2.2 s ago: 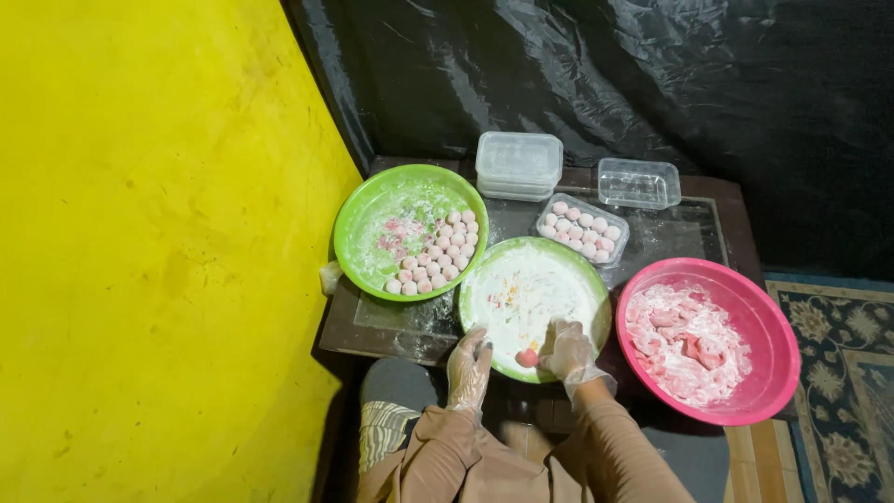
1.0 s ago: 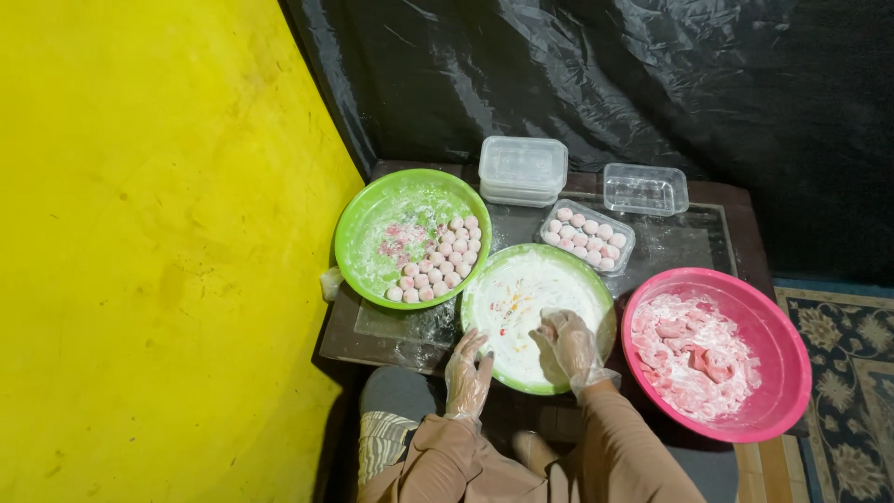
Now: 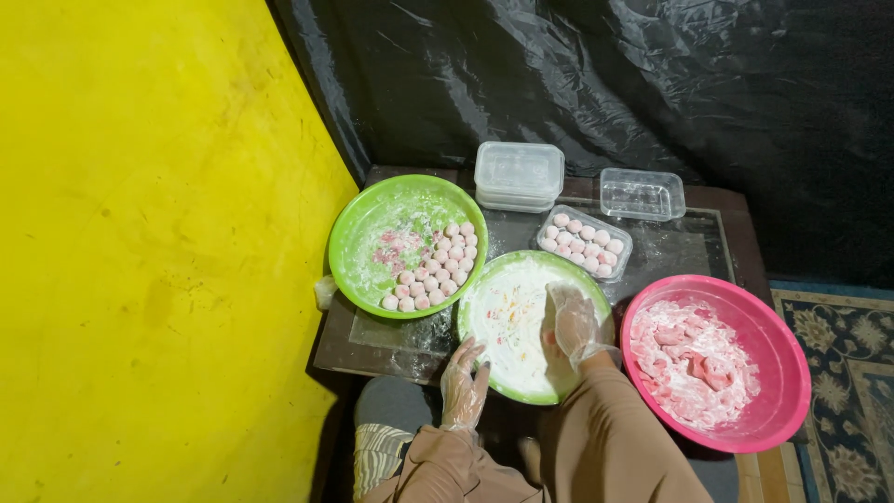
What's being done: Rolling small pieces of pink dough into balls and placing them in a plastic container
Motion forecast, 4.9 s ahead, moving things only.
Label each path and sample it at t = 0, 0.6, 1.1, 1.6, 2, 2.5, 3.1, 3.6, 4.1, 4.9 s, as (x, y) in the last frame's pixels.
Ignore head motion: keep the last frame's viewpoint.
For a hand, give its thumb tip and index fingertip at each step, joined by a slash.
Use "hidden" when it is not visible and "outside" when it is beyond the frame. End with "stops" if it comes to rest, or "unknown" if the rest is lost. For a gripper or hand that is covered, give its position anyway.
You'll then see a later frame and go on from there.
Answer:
right hand: (553, 324)/(560, 292) (574, 361)/(576, 343) (562, 321)/(560, 325) (505, 370)/(512, 354) (542, 335)/(542, 321) (519, 340)/(528, 333) (520, 346)/(521, 339) (535, 337)/(539, 334) (518, 351)/(524, 345) (507, 348)/(514, 342)

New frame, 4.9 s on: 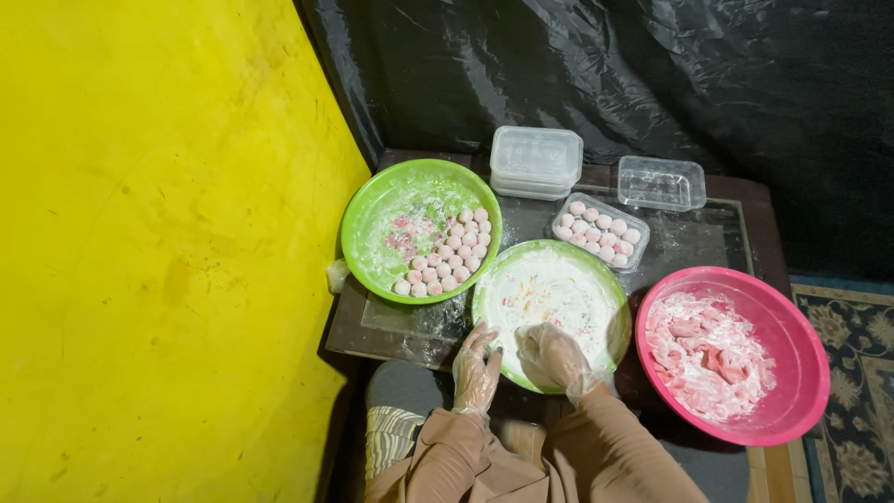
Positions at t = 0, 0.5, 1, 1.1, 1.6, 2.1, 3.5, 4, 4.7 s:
small pink dough ball: hidden hidden hidden hidden (477, 272) hidden (394, 273) stops
left hand: (500, 347)/(497, 332) (500, 348)/(498, 333) (490, 346)/(492, 331) (479, 340)/(479, 326) (455, 323)/(452, 310) (448, 326)/(441, 314) (449, 309)/(447, 302) (620, 351)/(613, 330) (648, 361)/(629, 363)
right hand: (516, 338)/(523, 332) (524, 326)/(533, 320) (546, 320)/(548, 319) (546, 324)/(550, 333) (469, 278)/(475, 263) (390, 291)/(382, 264) (634, 318)/(628, 310) (640, 325)/(642, 318) (659, 321)/(661, 314)

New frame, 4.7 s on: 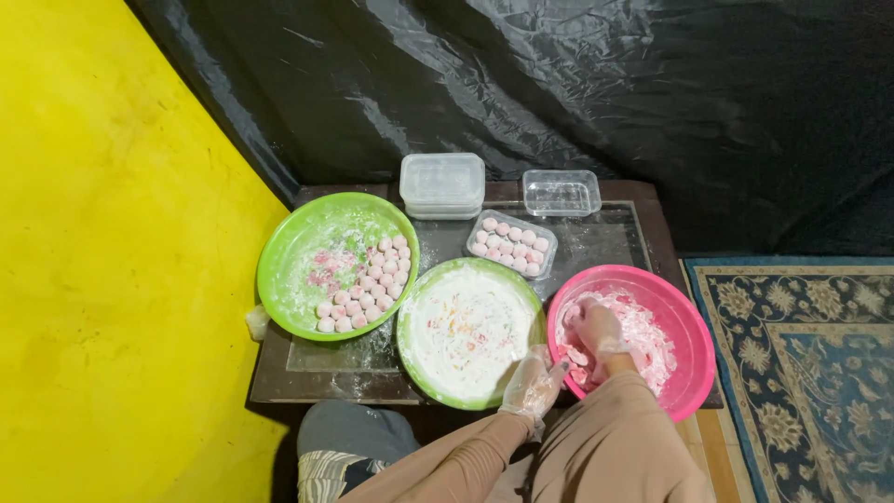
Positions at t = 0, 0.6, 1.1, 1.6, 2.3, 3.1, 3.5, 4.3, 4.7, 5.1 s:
piece of pink dough: hidden (587, 322) (526, 341) (492, 358) (498, 373) (485, 380) (479, 373) (499, 382) (481, 378) (483, 376)
left hand: (565, 359)/(550, 364) (553, 356)/(540, 340) (520, 354)/(520, 337) (484, 360)/(489, 368) (488, 386)/(489, 400) (481, 375)/(491, 357) (488, 385)/(488, 356) (482, 393)/(494, 390) (481, 388)/(490, 369) (487, 386)/(496, 377)
right hand: (575, 318)/(577, 311) (590, 331)/(587, 313) (524, 343)/(513, 336) (483, 372)/(480, 341) (503, 355)/(503, 346) (482, 383)/(477, 352) (487, 395)/(482, 345) (513, 353)/(504, 359) (494, 383)/(486, 355) (488, 396)/(483, 346)

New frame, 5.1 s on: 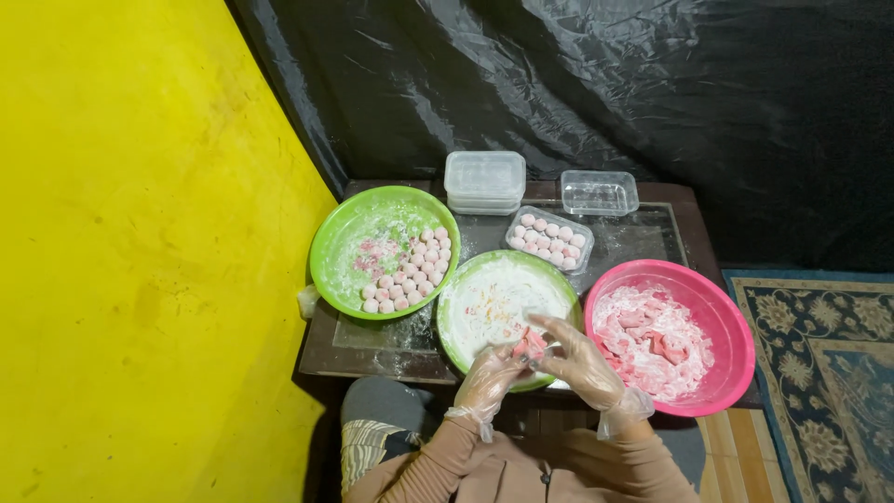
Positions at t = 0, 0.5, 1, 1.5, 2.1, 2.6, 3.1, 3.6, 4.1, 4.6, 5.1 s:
left hand: (532, 353)/(540, 347) (539, 362)/(541, 354) (522, 362)/(531, 349) (523, 348)/(520, 323) (524, 339)/(523, 346) (532, 363)/(535, 358) (516, 348)/(528, 336) (527, 351)/(521, 335) (529, 357)/(537, 354) (526, 368)/(546, 359) (516, 345)/(540, 330)
right hand: (535, 358)/(529, 317) (550, 332)/(541, 333) (555, 319)/(544, 311) (537, 349)/(539, 307) (524, 349)/(525, 329) (547, 331)/(553, 349) (550, 351)/(524, 321) (524, 362)/(520, 322) (534, 346)/(523, 349) (551, 328)/(555, 348) (546, 356)/(524, 337)

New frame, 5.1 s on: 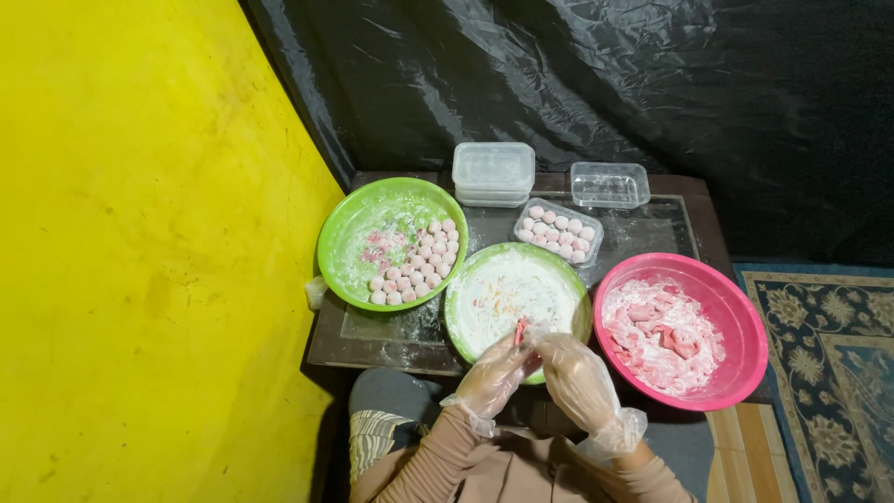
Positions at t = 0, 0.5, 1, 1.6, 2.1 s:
piece of pink dough: (521, 333) (530, 347) (524, 343) (551, 351) (533, 346)
left hand: (522, 340)/(546, 325) (539, 353)/(524, 336) (520, 353)/(529, 342) (530, 364)/(551, 348) (514, 329)/(552, 321)
right hand: (552, 351)/(529, 331) (540, 346)/(537, 346) (525, 354)/(521, 326) (560, 321)/(555, 333) (548, 341)/(540, 316)

